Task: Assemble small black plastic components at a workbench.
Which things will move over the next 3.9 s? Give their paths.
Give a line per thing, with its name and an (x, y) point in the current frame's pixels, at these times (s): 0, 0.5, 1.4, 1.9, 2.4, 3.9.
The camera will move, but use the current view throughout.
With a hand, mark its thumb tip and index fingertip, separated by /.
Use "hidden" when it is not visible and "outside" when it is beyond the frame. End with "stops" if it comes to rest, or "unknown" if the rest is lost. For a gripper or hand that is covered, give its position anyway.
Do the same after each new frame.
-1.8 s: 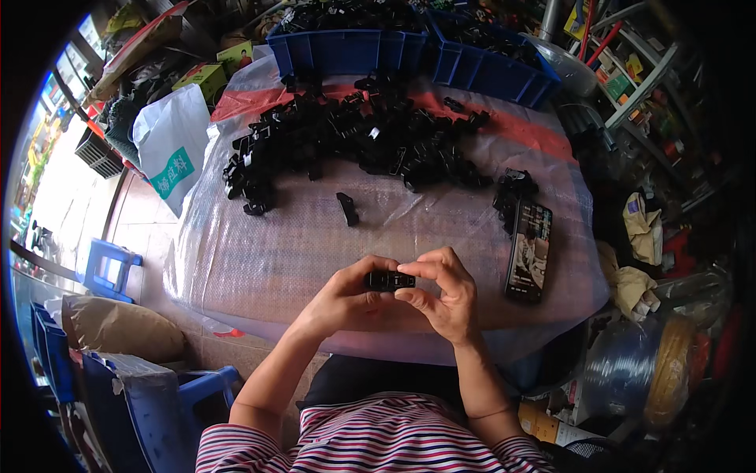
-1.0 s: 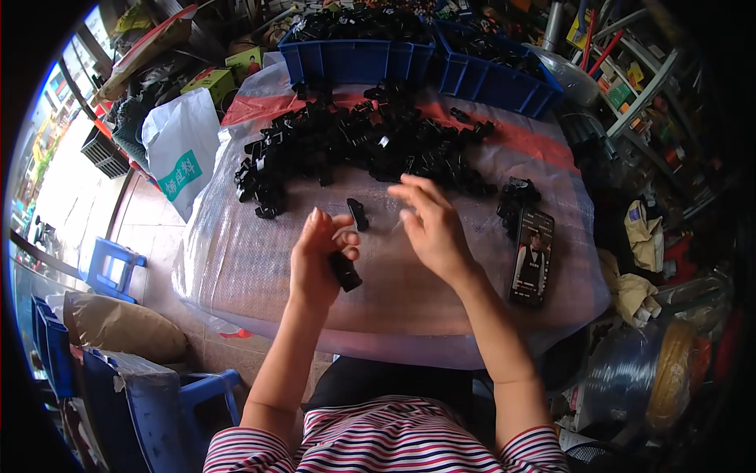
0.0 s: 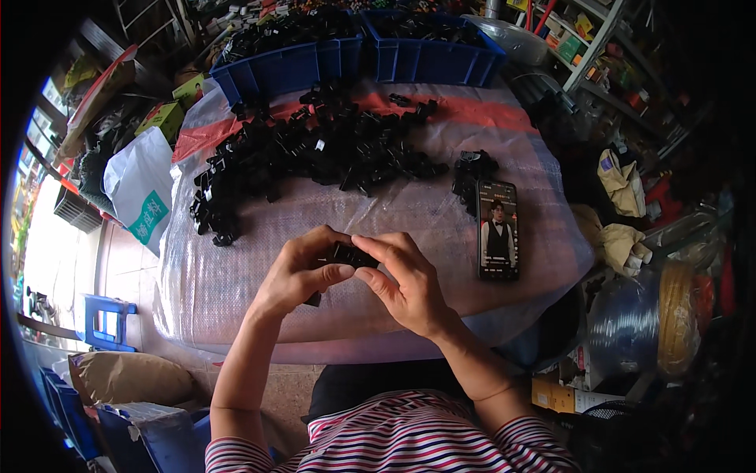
black plastic clip assembly: (313, 298) (337, 313) (337, 312) hidden hidden (338, 324)
black plastic insert: (363, 257) (360, 259) (351, 267) hidden hidden hidden
black plastic insert: hidden hidden hidden hidden (394, 231) (357, 273)
left hand: (350, 274)/(353, 252) (355, 266)/(352, 237) (343, 271)/(342, 250) (270, 181)/(252, 182) (287, 238)/(284, 224) (343, 280)/(345, 249)
right hand: (359, 272)/(358, 238) (360, 273)/(359, 245) (350, 286)/(351, 255) (346, 198)/(349, 179) (413, 236)/(404, 217) (363, 290)/(359, 266)

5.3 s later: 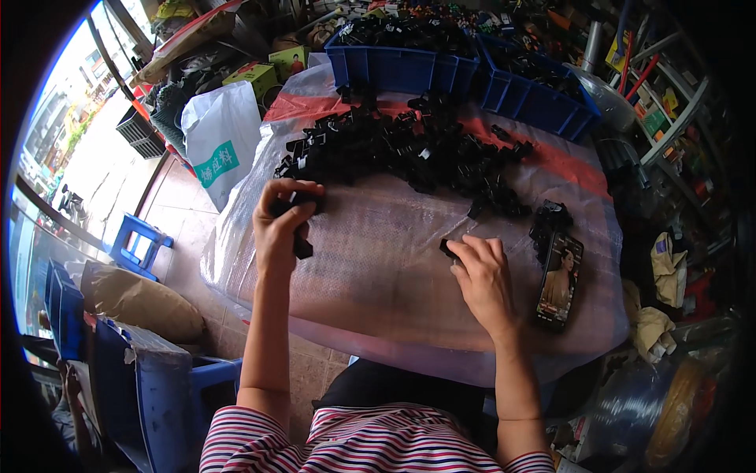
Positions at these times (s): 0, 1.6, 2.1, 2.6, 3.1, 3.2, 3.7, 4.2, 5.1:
black plastic clip assembly: (302, 247) (404, 320) (376, 295) (472, 119) hidden hidden hidden hidden hidden
black plastic insert: (450, 250) (436, 279) (391, 237) (483, 106) hidden hidden hidden hidden hidden
black plastic housing: (306, 200) (421, 269) (389, 235) (482, 103) hidden hidden hidden hidden hidden
black plastic insert: (476, 208) (476, 208) (476, 210) (446, 264) (446, 266) (446, 266) (445, 268) (458, 285) (466, 279)
left hand: (315, 208)/(309, 193) (426, 273)/(425, 255) (368, 233)/(379, 217) (474, 86)/(485, 90) (527, 27)/(524, 44) (518, 54)/(521, 60) (372, 218)/(375, 179) (299, 133)/(303, 122) (409, 241)/(406, 213)
right hand: (456, 266)/(454, 242) (431, 291)/(443, 262) (488, 218)/(477, 194) (441, 276)/(446, 259) (431, 291)/(430, 275) (435, 286)/(437, 266) (447, 277)/(448, 261) (454, 294)/(461, 274) (461, 283)/(469, 269)

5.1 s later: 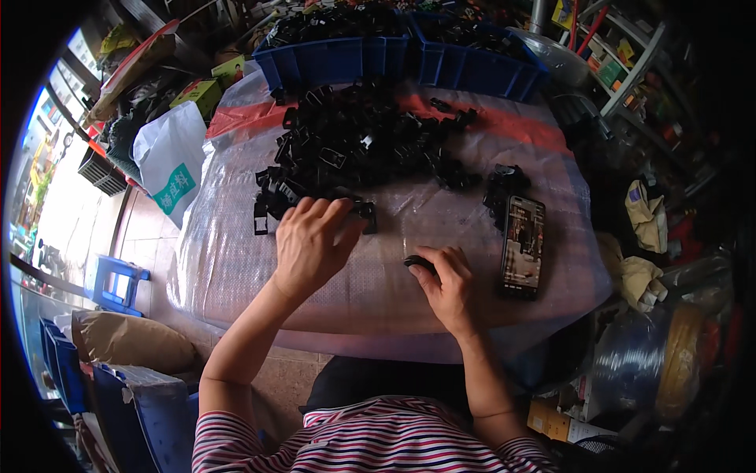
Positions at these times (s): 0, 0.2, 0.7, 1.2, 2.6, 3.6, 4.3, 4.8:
black plastic insert: (417, 263) (411, 265) (422, 256) (385, 285) hidden hidden hidden hidden
black plastic housing: (369, 218) (370, 233) (373, 278) (374, 278) (281, 269) (337, 289) (261, 271) (245, 282)
black plastic housing: hidden hidden hidden hidden (308, 250) (363, 279) (281, 281) hidden
black plastic insert: hidden hidden hidden hidden (397, 256) (379, 283) hidden hidden
black plastic housing: hidden hidden hidden hidden hidden hidden (287, 257) (264, 254)
left hand: (355, 233)/(346, 205) (376, 225)/(369, 208) (371, 292)/(374, 261) (383, 291)/(384, 259) (304, 272)/(298, 243) (372, 297)/(372, 267) (282, 262)/(283, 240) (257, 266)/(256, 241)
right hand: (416, 267)/(421, 251) (412, 266)/(419, 257) (428, 270)/(433, 246) (390, 300)/(394, 277) (389, 257)/(397, 250) (383, 296)/(374, 266) (353, 230)/(349, 215) (294, 221)/(291, 217)

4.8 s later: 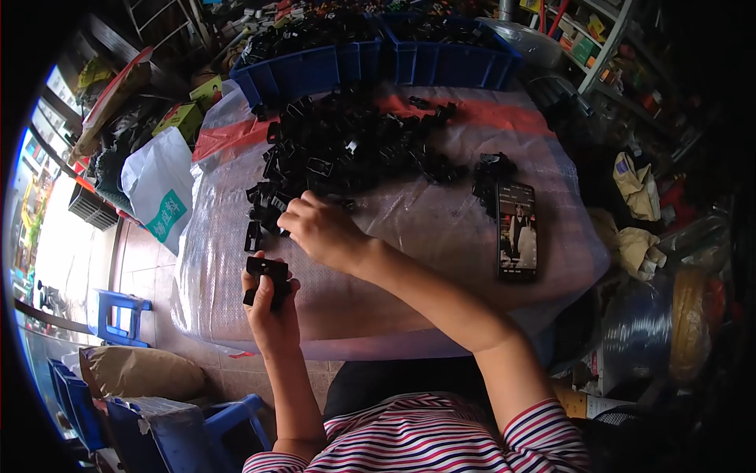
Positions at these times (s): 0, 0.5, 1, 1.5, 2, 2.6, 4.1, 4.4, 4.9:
black plastic housing: (252, 297) (287, 288) (339, 286) (351, 290) (350, 293) (326, 285) hidden hidden hidden
black plastic housing: (267, 267) (312, 268) (373, 271) (379, 276) (379, 277) (358, 277) hidden hidden hidden
black plastic insert: hidden (394, 250) (418, 266) (396, 272) (394, 278) (367, 274) hidden hidden hidden
black plastic housing: hidden (352, 211) (352, 211) (352, 211) (352, 211) (352, 211) (361, 207) (347, 243) (361, 271)
black plastic insert: hidden hidden hidden hidden hidden hidden hidden (400, 236) (402, 268)
left hand: (261, 280)/(257, 255) (304, 284)/(307, 251) (370, 285)/(360, 253) (388, 292)/(379, 262) (386, 293)/(379, 263) (351, 276)/(345, 260) (359, 215)/(358, 197) (346, 259)/(349, 231) (355, 272)/(355, 248)
right hand: (293, 232)/(289, 228) (395, 251)/(398, 239) (417, 280)/(419, 249) (403, 287)/(402, 260) (393, 291)/(391, 262) (370, 283)/(365, 249) (417, 211)/(414, 201) (409, 237)/(398, 222) (397, 283)/(408, 263)

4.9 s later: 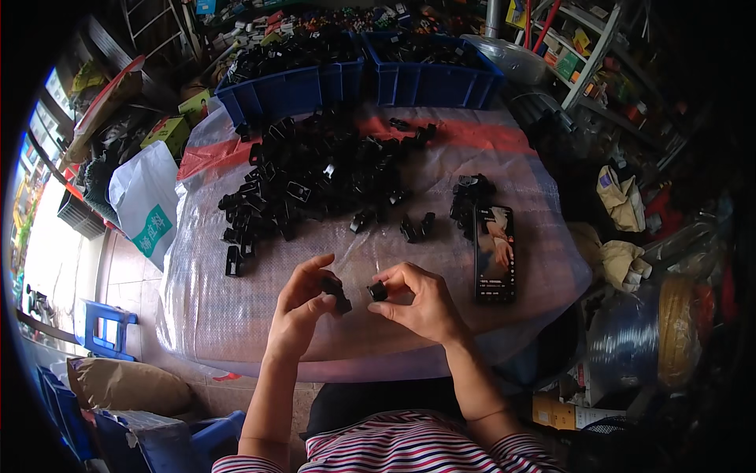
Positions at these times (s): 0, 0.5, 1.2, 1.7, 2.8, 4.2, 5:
black plastic housing: (335, 296) (356, 296) (357, 294) (341, 297) (287, 265) (295, 298) (288, 309)
black plastic insert: (378, 291) (376, 289) (375, 295) (359, 299) hidden hidden hidden
black plastic housing: hidden hidden hidden hidden (316, 258) (315, 277) hidden
black plastic insert: hidden hidden hidden hidden (371, 274) (332, 268) hidden
black plastic insert: hidden hidden hidden hidden hidden (331, 228) (327, 273)
left hand: (330, 296)/(331, 272) (349, 288)/(354, 272) (355, 304)/(361, 281) (351, 306)/(353, 282) (300, 271)/(298, 237) (314, 291)/(309, 266) (315, 302)/(313, 276)
right hand: (374, 306)/(384, 286) (388, 299)/(389, 282) (374, 308)/(373, 284) (364, 311)/(361, 290) (375, 281)/(374, 267) (335, 240)/(332, 231) (336, 303)/(332, 275)

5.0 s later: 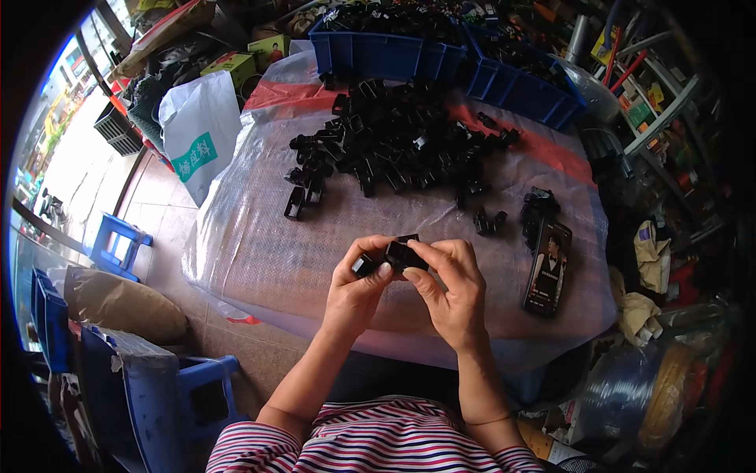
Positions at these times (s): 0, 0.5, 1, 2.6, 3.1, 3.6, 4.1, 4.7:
black plastic housing: (363, 266) (366, 278) (274, 194) (378, 284) (376, 296) (391, 164) hidden hidden
black plastic housing: (295, 203) (295, 203) (292, 204) (413, 276) (412, 287) (418, 155) hidden hidden
black plastic insert: (408, 239) (408, 239) (408, 242) (432, 279) (427, 288) hidden hidden hidden
black plastic insert: hidden hidden (394, 246) (418, 238) stops
black plastic insert: hidden hidden hidden (498, 219) (498, 219) (477, 231) (459, 242) (465, 258)
left hand: (386, 266)/(388, 239) (400, 278)/(392, 242) (291, 200)/(282, 196) (410, 291)/(414, 261) (412, 299)/(408, 277) (385, 134)/(410, 140) (503, 21)/(489, 28) (342, 213)/(337, 183)
right hand: (408, 272)/(414, 243) (397, 287)/(407, 260) (421, 259)/(420, 237) (424, 298)/(443, 273) (422, 303)/(422, 286) (458, 247)/(454, 230) (437, 276)/(440, 242) (469, 263)/(460, 243)

